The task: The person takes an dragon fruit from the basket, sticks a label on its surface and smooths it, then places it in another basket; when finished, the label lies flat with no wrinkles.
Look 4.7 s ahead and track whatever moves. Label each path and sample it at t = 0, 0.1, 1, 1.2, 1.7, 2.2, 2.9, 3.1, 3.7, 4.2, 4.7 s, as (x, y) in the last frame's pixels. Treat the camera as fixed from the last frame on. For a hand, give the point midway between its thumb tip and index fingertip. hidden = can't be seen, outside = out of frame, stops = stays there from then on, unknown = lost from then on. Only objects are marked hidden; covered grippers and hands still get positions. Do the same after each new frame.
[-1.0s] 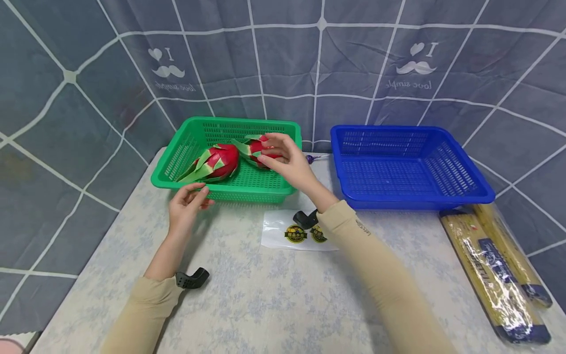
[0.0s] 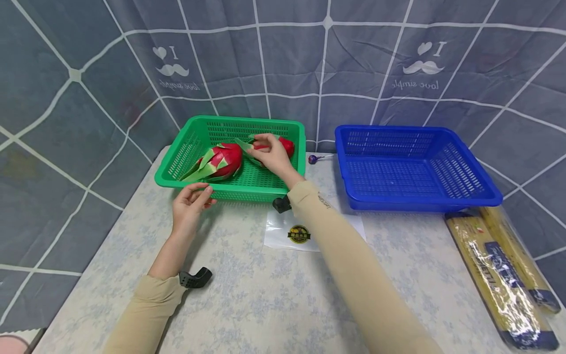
red dragon fruit: (274, 149) (274, 150) (270, 150) (267, 151) (267, 150) (267, 151) (265, 154) (265, 154) (265, 159) (265, 155) (284, 146)
right hand: (248, 143) (250, 144) (260, 143) (263, 139) (266, 138) (266, 138) (264, 146) (264, 147) (261, 148) (263, 141) (294, 142)

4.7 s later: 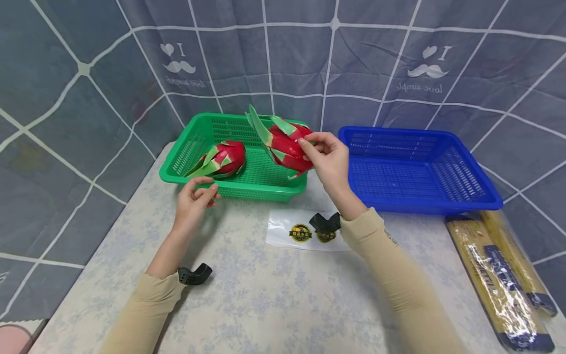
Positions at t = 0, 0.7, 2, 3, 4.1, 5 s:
red dragon fruit: (290, 145) (319, 233) (319, 258) (322, 273) stops
round black and yellow label sticker: (325, 234) (325, 234) (325, 234) (325, 234) (327, 233) (341, 227)
left hand: (212, 183) (298, 249) (305, 267) (280, 237) (275, 237) (293, 255)
right hand: (300, 140) (335, 232) (327, 259) (347, 239) (333, 237) (344, 226)

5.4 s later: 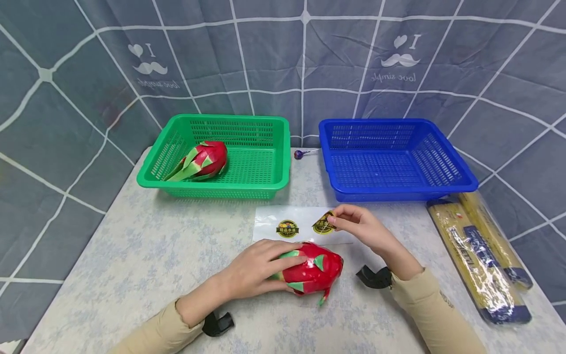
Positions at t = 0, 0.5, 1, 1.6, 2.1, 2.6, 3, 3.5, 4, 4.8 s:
red dragon fruit: (309, 268) (304, 268) (300, 266) (300, 261) (300, 261) (298, 262) (299, 262) (296, 257) stops
round black and yellow label sticker: (324, 223) (316, 208) (312, 212) (315, 207) (314, 210) (311, 216) (323, 222) (319, 255) (316, 256) (314, 260)
left hand: (297, 279) (290, 258) (287, 251) (290, 259) (284, 248) (293, 263) (294, 268) (288, 262) (289, 262) (296, 261)
right hand: (327, 223) (324, 235) (320, 239) (322, 233) (321, 236) (318, 239) (325, 227) (320, 255) (318, 256) (317, 262)

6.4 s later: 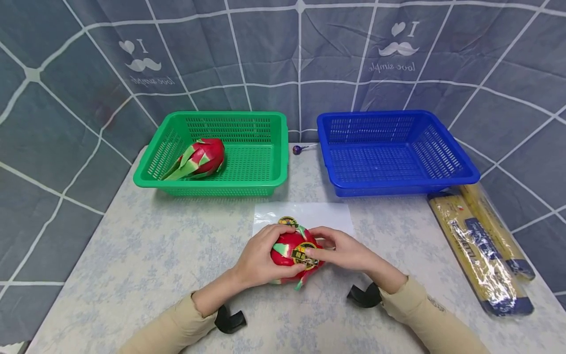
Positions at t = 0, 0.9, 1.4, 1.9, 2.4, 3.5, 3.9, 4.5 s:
round black and yellow label sticker: (305, 256) (298, 246) (300, 254) (297, 255) (296, 254) (293, 255) (294, 258) (297, 263)
left hand: (298, 250) (290, 240) (292, 241) (286, 234) (287, 232) (288, 233) (297, 247) (293, 252)
right hand: (301, 245) (301, 228) (301, 233) (300, 235) (301, 234) (299, 240) (303, 234) (300, 248)

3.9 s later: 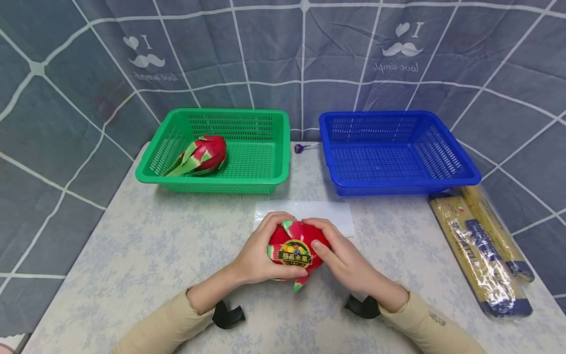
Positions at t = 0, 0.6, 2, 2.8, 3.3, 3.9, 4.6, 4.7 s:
red dragon fruit: (296, 249) (298, 251) (381, 141) (363, 158) (362, 162) stops
round black and yellow label sticker: (294, 256) (298, 261) (398, 150) (363, 164) (363, 172) (362, 176) stops
left hand: (298, 245) (294, 250) (308, 184) (335, 178) (335, 177) (240, 144) (182, 132) (184, 133)
right hand: (304, 233) (301, 246) (404, 149) (374, 158) (371, 162) (306, 160) (284, 173) (283, 174)

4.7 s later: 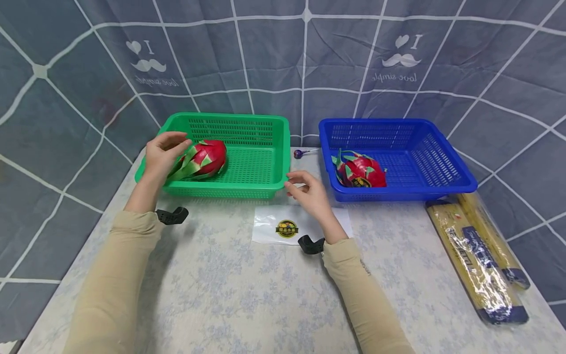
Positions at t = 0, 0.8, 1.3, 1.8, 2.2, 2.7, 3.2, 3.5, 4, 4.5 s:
red dragon fruit: (205, 158) (205, 158) (205, 158) (204, 158) (226, 137) (302, 217) (310, 258) (307, 266) (308, 275) (306, 270)
left hand: (185, 137) (190, 141) (193, 148) (193, 145) (208, 129) (274, 215) (293, 257) (296, 274) (289, 271) (286, 267)
right hand: (283, 179) (282, 180) (283, 180) (282, 180) (288, 170) (311, 207) (321, 263) (321, 270) (319, 272) (320, 267)

